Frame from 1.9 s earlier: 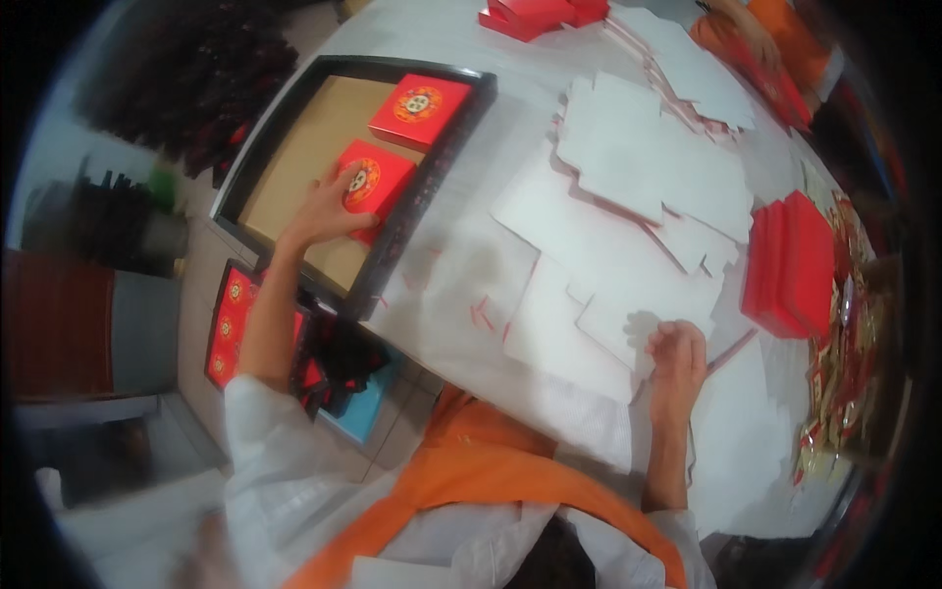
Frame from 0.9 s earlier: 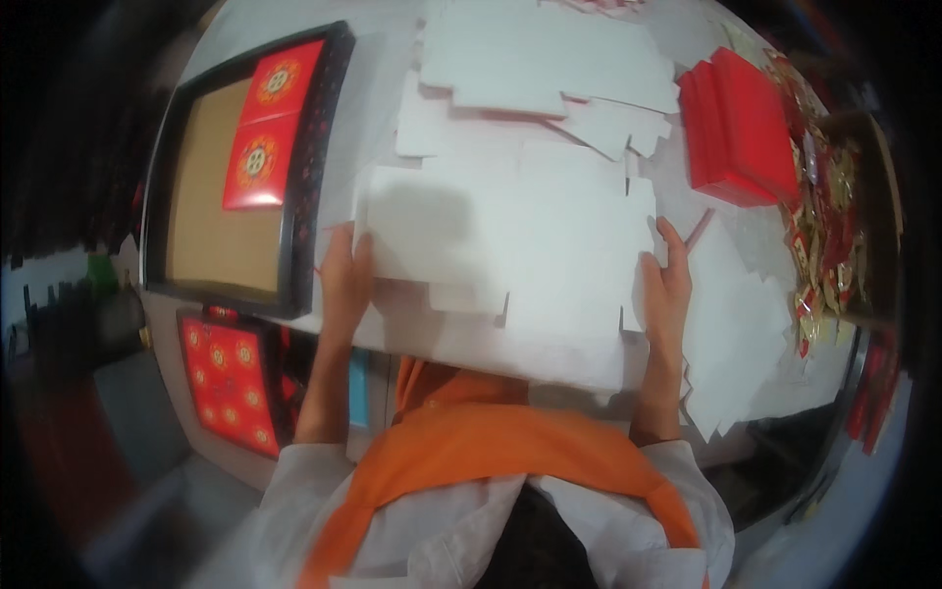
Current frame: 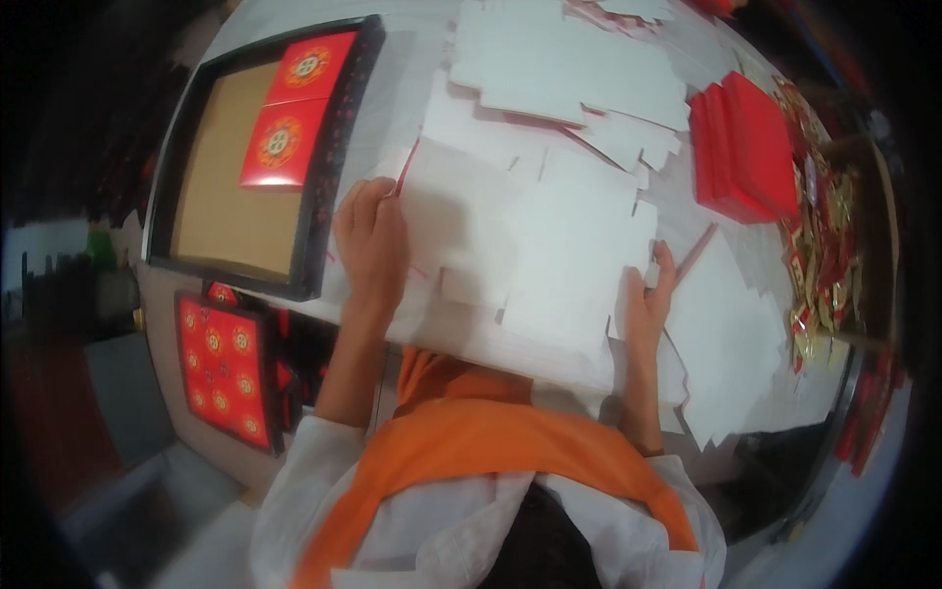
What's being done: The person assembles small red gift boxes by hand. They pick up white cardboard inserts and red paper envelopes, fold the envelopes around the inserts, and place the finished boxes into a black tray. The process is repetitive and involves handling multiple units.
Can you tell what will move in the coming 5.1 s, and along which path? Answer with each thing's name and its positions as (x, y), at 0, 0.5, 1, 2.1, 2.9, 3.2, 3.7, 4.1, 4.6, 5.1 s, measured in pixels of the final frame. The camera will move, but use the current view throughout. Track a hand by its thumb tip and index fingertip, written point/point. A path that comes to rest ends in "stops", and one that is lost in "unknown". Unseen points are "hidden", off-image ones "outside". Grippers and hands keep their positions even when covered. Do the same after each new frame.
red and white folding gift box: (530, 236) (552, 229) (543, 285) (524, 325) (517, 334) (516, 337) (514, 345) (547, 255) (517, 364) (513, 368)
left hand: (398, 201)/(394, 197) (370, 239)/(374, 210) (473, 324)/(467, 294) (502, 315)/(491, 304) (513, 322)/(516, 304) (513, 326)/(516, 308) (513, 331)/(516, 317) (427, 222)/(400, 178) (485, 355)/(466, 293) (481, 332)/(472, 322)
right hand: (634, 271)/(661, 244) (682, 276)/(689, 252) (631, 276)/(633, 241) (580, 305)/(561, 281) (568, 326)/(555, 291) (563, 332)/(558, 291) (562, 345)/(550, 305) (601, 299)/(637, 241) (591, 327)/(568, 307) (573, 329)/(568, 308)

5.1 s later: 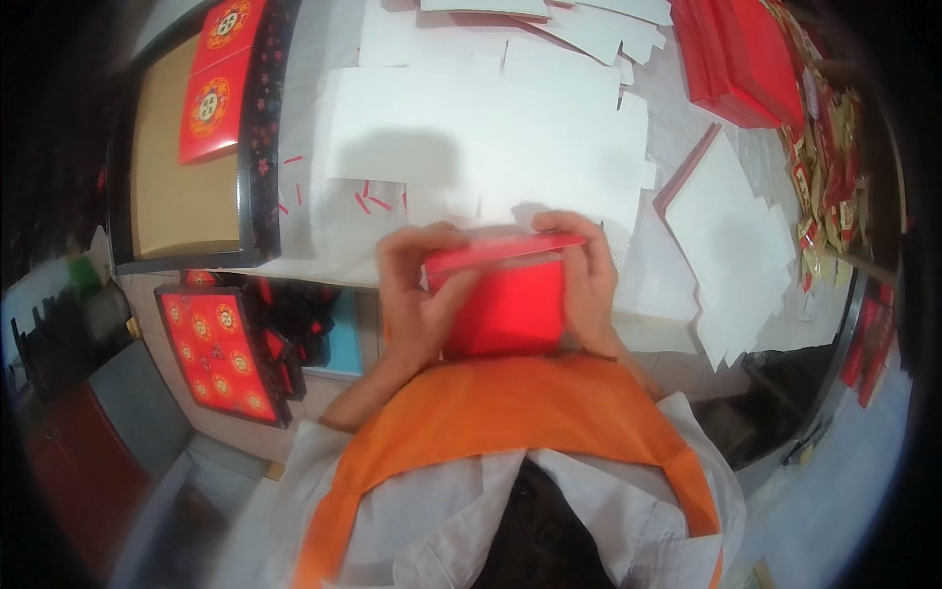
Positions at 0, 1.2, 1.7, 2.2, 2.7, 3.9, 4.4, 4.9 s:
red and white folding gift box: (500, 299) (575, 312) (480, 153) (509, 139) (536, 170) (482, 323) (488, 316) (487, 314)
gold snack packet: hidden (848, 269) (811, 259) (804, 241) (642, 136) hidden hidden hidden
left hand: (457, 262)/(444, 253) (473, 290)/(477, 232) (373, 151)/(360, 121) (407, 159)/(360, 117) (443, 189)/(388, 120) (441, 296)/(443, 277) (463, 274)/(444, 257) (457, 272)/(453, 276)
right hand: (564, 246)/(556, 223) (566, 263)/(568, 256) (788, 234)/(805, 222) (832, 264)/(820, 248) (617, 115)/(598, 108) (542, 271)/(539, 272) (553, 272)/(570, 255) (547, 264)/(542, 265)

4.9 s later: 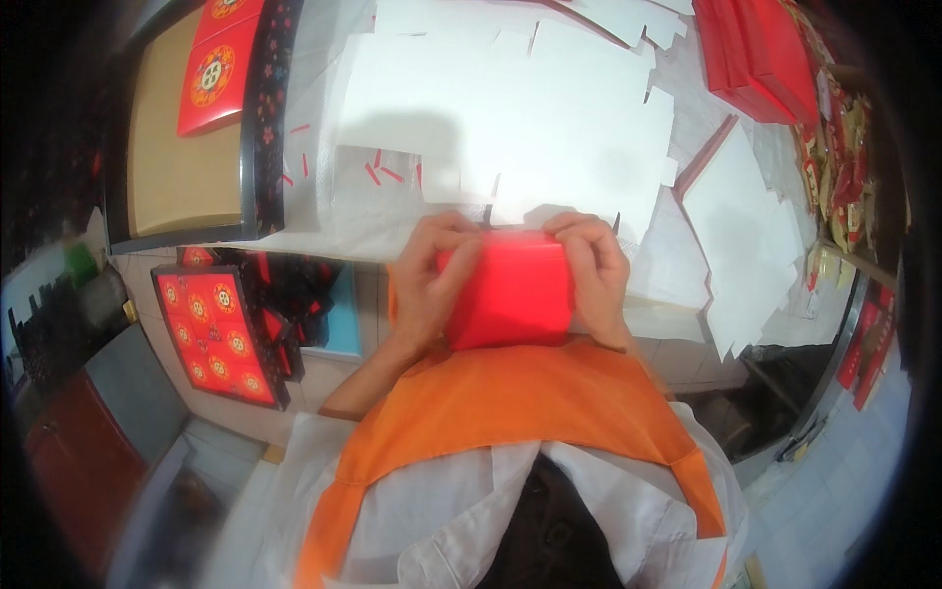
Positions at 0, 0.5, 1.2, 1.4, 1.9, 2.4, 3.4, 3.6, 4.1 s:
red and white folding gift box: (508, 290) (540, 257) (212, 209) (170, 221) (198, 160) (214, 159) stops
black tray with brown base: (199, 97) (199, 97) (199, 97) (199, 97) (199, 97) (199, 97) (227, 63) (208, 69) (213, 71)
left hand: (471, 247)/(467, 251) (432, 260)/(486, 195) (253, 268)/(182, 168) (204, 251)/(165, 190) (236, 165)/(186, 149) (185, 117)/(193, 119) (335, 55)/(338, 14) (310, 75)/(302, 36) (370, 119)/(352, 94)
right hand: (565, 242)/(560, 243) (619, 188)/(624, 204) (501, 43)/(483, 44) (502, 65)/(486, 67) (495, 86)/(483, 84) (501, 88)/(489, 88) (484, 111)/(478, 97) (626, 134)/(633, 105) (643, 139)/(658, 111)

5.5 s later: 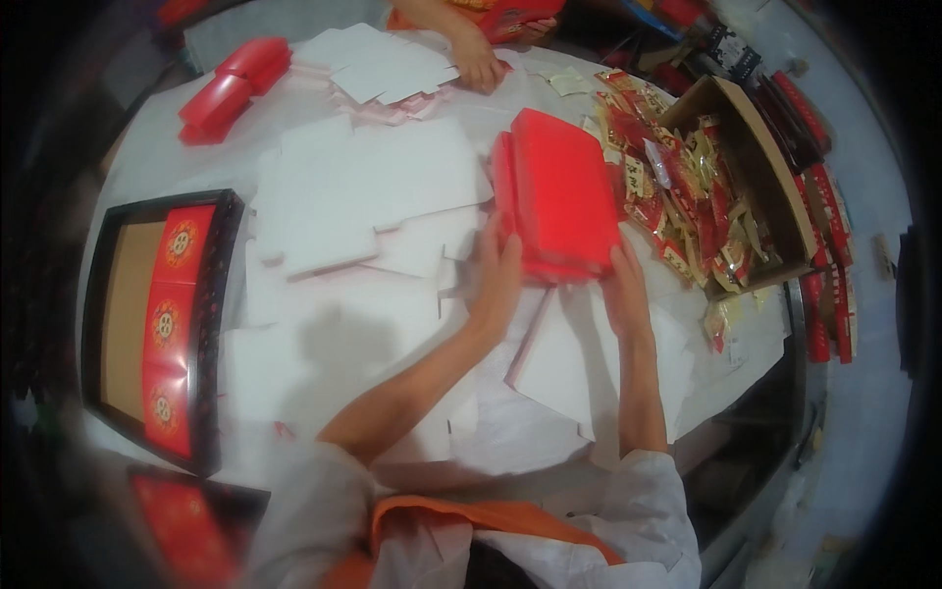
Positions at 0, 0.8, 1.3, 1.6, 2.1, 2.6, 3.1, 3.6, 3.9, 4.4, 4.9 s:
long red gift box with gold emblem: (539, 214) (290, 255) (108, 279) (145, 260) (138, 266) stops
long red gift box with gold emblem: (565, 191) (252, 236) (293, 253) (278, 278) (236, 330) (130, 353) (124, 370) (77, 381) (175, 479) (180, 351) (119, 385)
left hand: (514, 234)/(497, 216) (301, 422)/(246, 287) (141, 319)/(109, 279) (156, 297)/(142, 269) (236, 375)/(163, 308) (115, 400)/(113, 393) (112, 407)/(104, 408) (57, 428)/(41, 412) (133, 423)/(129, 363) (190, 399)/(177, 379) (97, 412)/(93, 416)
right hand: (615, 244)/(603, 221) (440, 282)/(424, 250) (397, 278)/(388, 255) (385, 300)/(375, 269) (343, 340)/(327, 345) (324, 318)/(294, 333) (346, 317)/(326, 322) (332, 335)/(316, 324) (258, 444)/(218, 333) (232, 324)/(230, 303) (285, 308)/(278, 301)

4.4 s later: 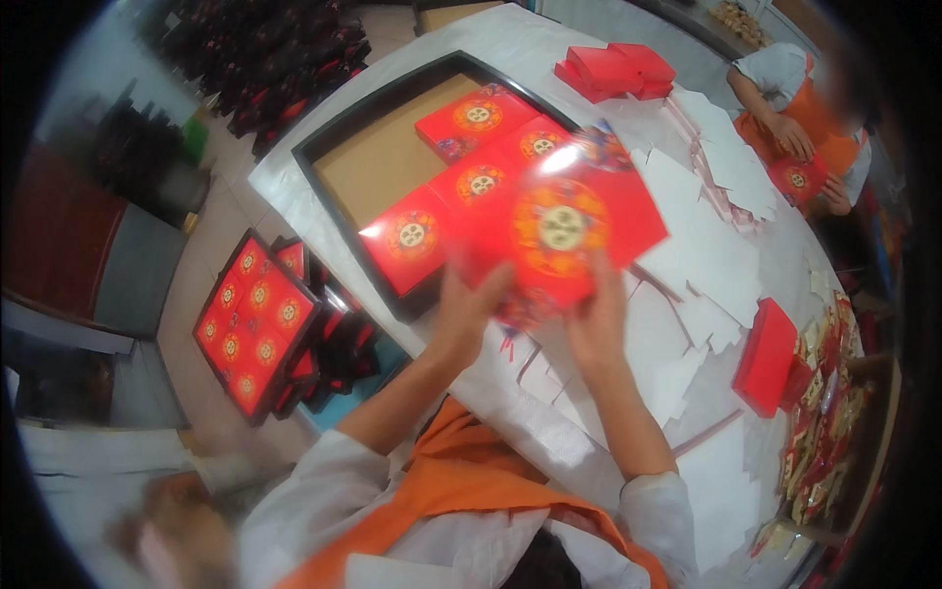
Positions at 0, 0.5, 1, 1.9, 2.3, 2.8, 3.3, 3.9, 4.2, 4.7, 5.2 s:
long red gift box with gold emblem: (559, 228) (349, 173) (380, 160) (379, 175) (372, 182) (395, 184) stops
red and white folding gift box: (596, 361) (596, 361) (596, 361) (596, 361) (596, 361) (609, 353) (606, 367) (602, 413) (573, 433) (567, 422) (568, 419)
left hand: (494, 260)/(469, 230) (309, 169)/(294, 167) (335, 170)/(336, 173) (447, 135)/(424, 122) (427, 154)/(415, 132) (515, 283)/(516, 259) (498, 303)/(506, 273) (580, 374)/(570, 359) (556, 415)/(550, 395) (569, 408)/(568, 394) (568, 404)/(565, 389)
right hand: (602, 254)/(591, 235) (590, 272)/(581, 260) (586, 276)/(574, 266) (590, 284)/(579, 274) (635, 305)/(626, 293) (675, 414)/(702, 398) (673, 424)/(706, 407) (649, 414)/(667, 384) (616, 424)/(609, 398) (607, 422)/(599, 397) (606, 425)/(604, 398)

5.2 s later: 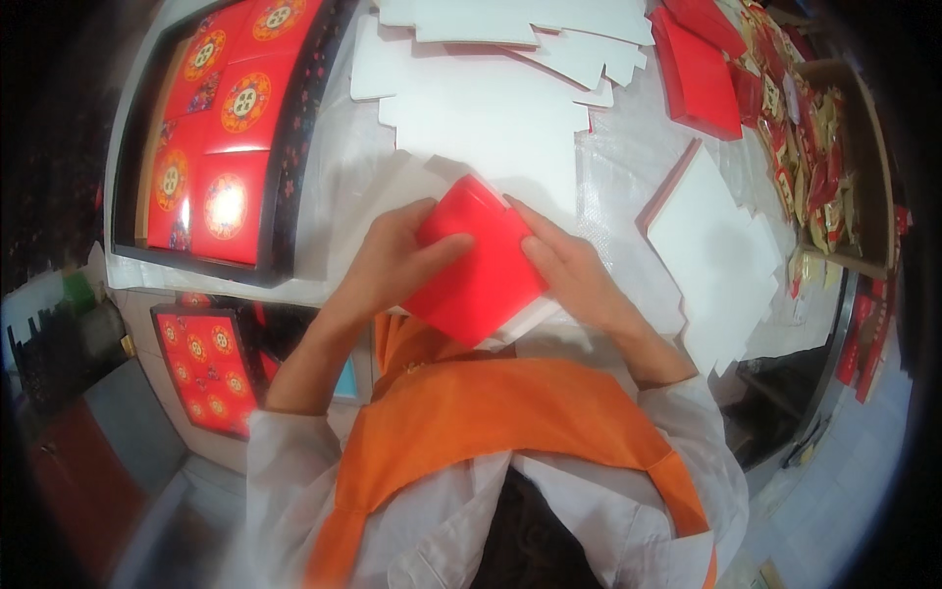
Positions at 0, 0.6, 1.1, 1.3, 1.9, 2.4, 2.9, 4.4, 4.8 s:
red and white folding gift box: (474, 262) (475, 271) (482, 278) (479, 276) (478, 280) (476, 281) (476, 286) (482, 256) (494, 251)
left hand: (466, 242)/(458, 225) (470, 249)/(468, 238) (479, 261)/(478, 243) (476, 258)/(475, 241) (478, 263)/(475, 243) (477, 259)/(477, 241) (480, 264)/(480, 248) (481, 234)/(481, 225) (511, 200)/(509, 175)
right hand: (528, 239)/(511, 206) (530, 253)/(515, 215) (542, 243)/(516, 217) (542, 245)/(515, 220) (536, 248)/(511, 223) (531, 265)/(514, 228) (527, 272)/(511, 236) (552, 254)/(532, 210) (536, 239)/(545, 156)

